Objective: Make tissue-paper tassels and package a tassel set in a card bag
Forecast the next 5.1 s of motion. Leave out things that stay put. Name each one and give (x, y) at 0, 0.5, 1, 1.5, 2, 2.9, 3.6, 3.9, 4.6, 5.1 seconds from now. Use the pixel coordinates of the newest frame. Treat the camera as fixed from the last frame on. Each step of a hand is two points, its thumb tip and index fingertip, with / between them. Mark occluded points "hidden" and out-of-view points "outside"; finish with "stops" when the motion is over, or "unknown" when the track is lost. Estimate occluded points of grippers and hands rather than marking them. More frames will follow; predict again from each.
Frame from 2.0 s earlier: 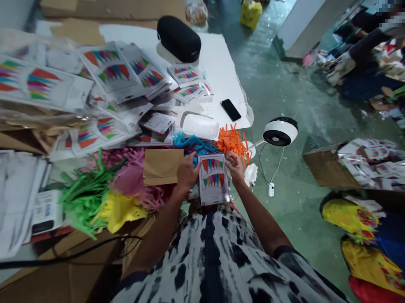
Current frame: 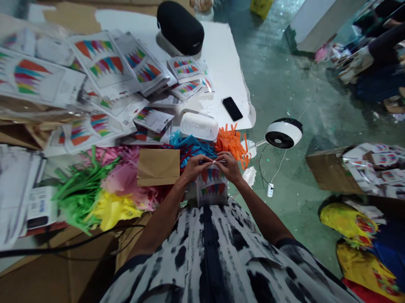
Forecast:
tassel set in printed card bag: (212, 183) (213, 183) (216, 179) (160, 58) (147, 63) stops
brown cardboard sheets: (158, 167) (158, 167) (158, 167) (158, 167) (158, 167) (161, 165) (156, 142) stops
left hand: (213, 164)/(213, 163) (214, 164)/(211, 165) (204, 171)/(201, 157) (160, 187)/(167, 180) (173, 200)/(178, 193) (169, 194)/(175, 193) (136, 220)/(143, 217) (172, 191)/(177, 190) (228, 152)/(229, 156) (231, 143)/(227, 139)
right hand: (215, 162)/(216, 160) (218, 164)/(216, 164) (225, 159)/(222, 155) (177, 93)/(184, 96) (152, 96)/(156, 97) (177, 181)/(167, 175) (169, 181)/(161, 179) (199, 177)/(197, 177) (228, 142)/(226, 140) (232, 140)/(230, 144)

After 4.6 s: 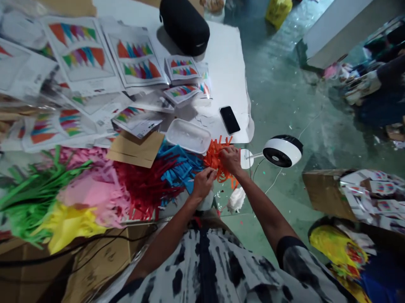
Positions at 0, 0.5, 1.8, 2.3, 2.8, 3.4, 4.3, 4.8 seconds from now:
orange fringed tissue paper: (218, 157) (220, 156) (239, 146) (215, 173) (210, 198) (215, 244) (194, 207) (203, 228)
left hand: (216, 171)/(217, 174) (221, 161)/(218, 155) (190, 158)/(194, 153) (213, 189)/(208, 185) (200, 198)/(199, 198) (213, 254)/(225, 226) (195, 205)/(193, 200) (201, 229)/(200, 219)
right hand: (220, 156)/(219, 154) (224, 157)/(221, 160) (255, 150)/(250, 142) (216, 189)/(210, 182) (232, 200)/(220, 201) (213, 242)/(211, 238) (242, 198)/(241, 194) (246, 210)/(249, 201)

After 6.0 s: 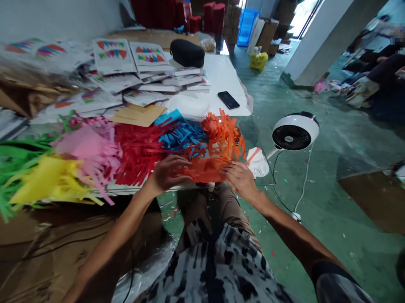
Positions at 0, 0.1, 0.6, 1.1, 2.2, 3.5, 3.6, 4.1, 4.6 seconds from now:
left hand: (190, 175)/(191, 166) (180, 165)/(181, 161) (212, 186)/(220, 176) (208, 182)/(213, 178) (195, 165)/(190, 172) (194, 170)/(194, 167) (210, 175)/(212, 170) (201, 172)/(203, 171) (196, 165)/(191, 171)
right hand: (226, 175)/(218, 174) (226, 177)/(218, 175) (222, 176)/(224, 162) (221, 182)/(218, 178) (218, 165)/(224, 169) (221, 171)/(216, 171) (221, 171)/(217, 171) (219, 169)/(219, 169) (218, 165)/(223, 168)

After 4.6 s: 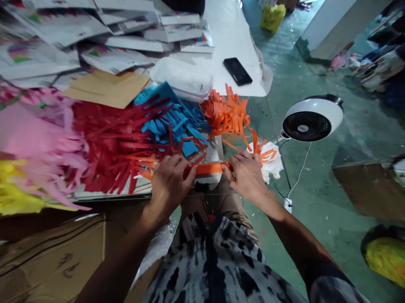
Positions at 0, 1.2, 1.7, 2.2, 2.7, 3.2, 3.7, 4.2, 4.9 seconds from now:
orange fringed tissue paper: (209, 169) (218, 169) (212, 167) (211, 166) (208, 167) (212, 166) (211, 165) (216, 167) (208, 190)
left hand: (195, 166)/(189, 173) (209, 177)/(213, 176) (201, 168)/(197, 169) (201, 163)/(198, 161) (188, 172)/(194, 172) (209, 167)/(206, 166) (201, 163)/(193, 163) (204, 175)/(213, 171) (204, 201)/(212, 196)
right hand: (223, 166)/(229, 169) (232, 177)/(225, 170) (226, 167)/(228, 169) (224, 165)/(224, 162) (231, 175)/(221, 170) (218, 168)/(219, 166) (223, 165)/(223, 166) (227, 171)/(222, 168) (215, 195)/(209, 193)

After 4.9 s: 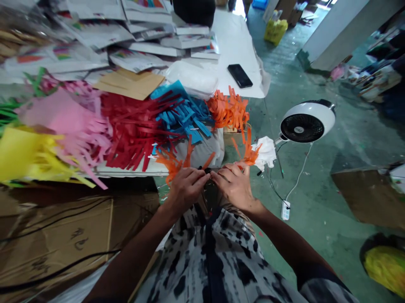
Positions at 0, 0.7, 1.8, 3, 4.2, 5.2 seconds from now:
orange fringed tissue paper: (209, 173) (222, 173) (215, 172) (179, 159) (197, 169) (210, 176)
left hand: (206, 181)/(213, 177) (222, 177)/(224, 180) (221, 150)/(218, 150) (180, 130)/(181, 131) (208, 168)/(211, 169) (223, 165)/(222, 158)
right hand: (215, 177)/(210, 175) (234, 173)/(225, 176) (217, 137)/(220, 145) (193, 113)/(191, 120) (224, 169)/(224, 174) (224, 160)/(227, 166)

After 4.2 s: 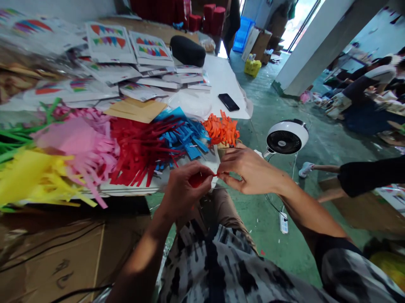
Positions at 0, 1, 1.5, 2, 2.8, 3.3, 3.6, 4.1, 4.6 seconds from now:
orange fringed tissue paper: (202, 178) (213, 184) (228, 159) (260, 111) (245, 131) (245, 133) (246, 132) (247, 133) (241, 127)
orange fringed tissue paper: hidden hidden hidden (226, 126) (227, 128) (224, 126) (225, 121) (229, 97) (212, 95)
left hand: (211, 177)/(214, 178) (223, 174)/(221, 169) (226, 165)/(227, 171) (225, 123)/(222, 133) (221, 122)/(221, 121) (218, 118)/(220, 122) (227, 112)/(223, 114) (225, 73)/(219, 77) (203, 74)/(198, 77)
right hand: (224, 177)/(225, 182) (224, 169)/(226, 175) (235, 158)/(233, 163) (281, 99)/(278, 102) (241, 144)/(239, 141) (240, 144)/(239, 143) (241, 142)/(239, 142) (242, 141)/(239, 139) (253, 129)/(246, 127)

